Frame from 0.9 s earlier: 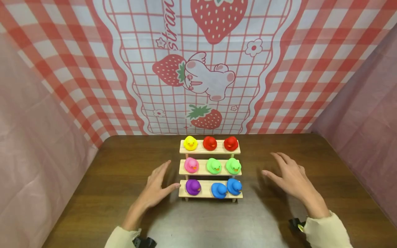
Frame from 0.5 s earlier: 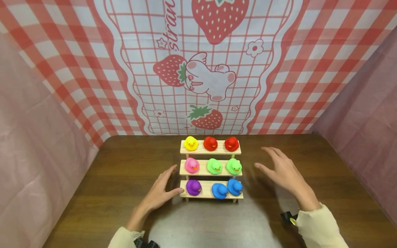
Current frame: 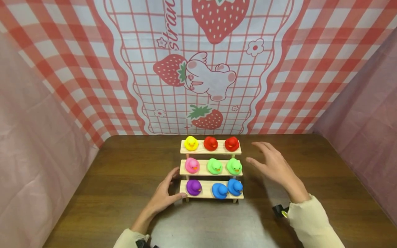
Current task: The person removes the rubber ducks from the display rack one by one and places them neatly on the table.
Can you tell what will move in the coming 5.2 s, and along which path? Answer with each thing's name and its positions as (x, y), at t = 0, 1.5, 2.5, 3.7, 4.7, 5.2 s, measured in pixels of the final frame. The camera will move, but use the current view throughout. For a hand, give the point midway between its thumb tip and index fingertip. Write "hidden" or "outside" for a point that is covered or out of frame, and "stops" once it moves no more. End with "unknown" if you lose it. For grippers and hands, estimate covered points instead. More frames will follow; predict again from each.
red rubber duck: (232, 144) (232, 144) (231, 143) (232, 143) (243, 144) (257, 147)
right hand: (253, 151) (235, 143) (233, 143) (233, 143) (245, 144) (259, 149)

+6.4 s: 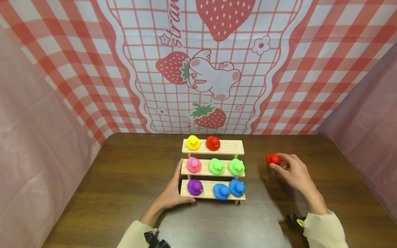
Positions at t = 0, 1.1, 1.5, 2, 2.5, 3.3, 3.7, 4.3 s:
red rubber duck: (273, 160) (263, 163) (263, 163) (262, 162) (260, 165) stops
right hand: (276, 160) (267, 163) (266, 162) (266, 161) (271, 157) (253, 145) (239, 145) (224, 142)

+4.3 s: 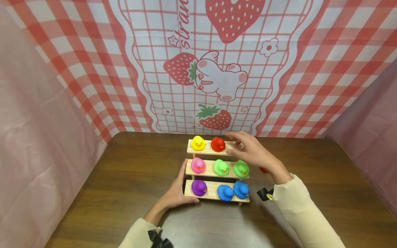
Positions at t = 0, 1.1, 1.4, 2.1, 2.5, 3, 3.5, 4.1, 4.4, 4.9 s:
red rubber duck: (218, 144) (218, 144) (218, 144) (220, 144) (225, 144) (236, 143) (251, 146) (269, 152) (275, 155) (279, 160)
right hand: (229, 143) (223, 144) (222, 145) (223, 145) (229, 144) (240, 144) (256, 147) (273, 153) (279, 156) (282, 160)

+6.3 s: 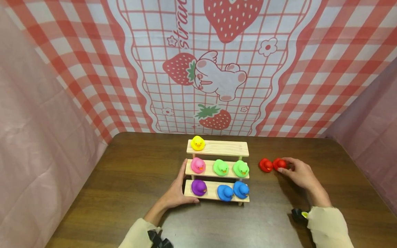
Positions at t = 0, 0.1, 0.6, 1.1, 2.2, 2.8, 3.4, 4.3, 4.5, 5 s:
right hand: (282, 164) (282, 165) (281, 166) (283, 164) (259, 148) (233, 144) (215, 143) (202, 142) stops

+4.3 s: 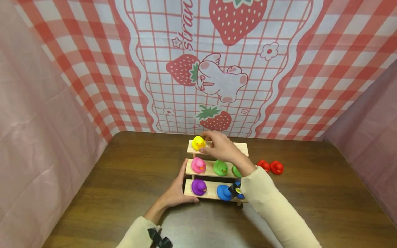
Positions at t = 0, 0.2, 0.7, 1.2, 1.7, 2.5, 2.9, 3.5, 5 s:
yellow rubber duck: (198, 143) (199, 143) (199, 143) (199, 143) (206, 141) (225, 139) (238, 140) (258, 144) (291, 160)
right hand: (203, 143) (202, 143) (201, 142) (203, 142) (210, 141) (230, 140) (242, 142) (263, 146) (296, 160)

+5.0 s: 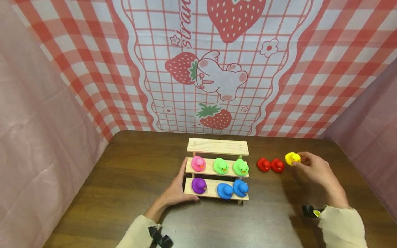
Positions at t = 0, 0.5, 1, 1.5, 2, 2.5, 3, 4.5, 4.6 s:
yellow rubber duck: (292, 158) (292, 163) (291, 165) stops
right hand: (297, 159) (297, 163) (297, 165) (297, 166) (299, 164) (292, 161) (280, 161) (244, 166) (244, 166)

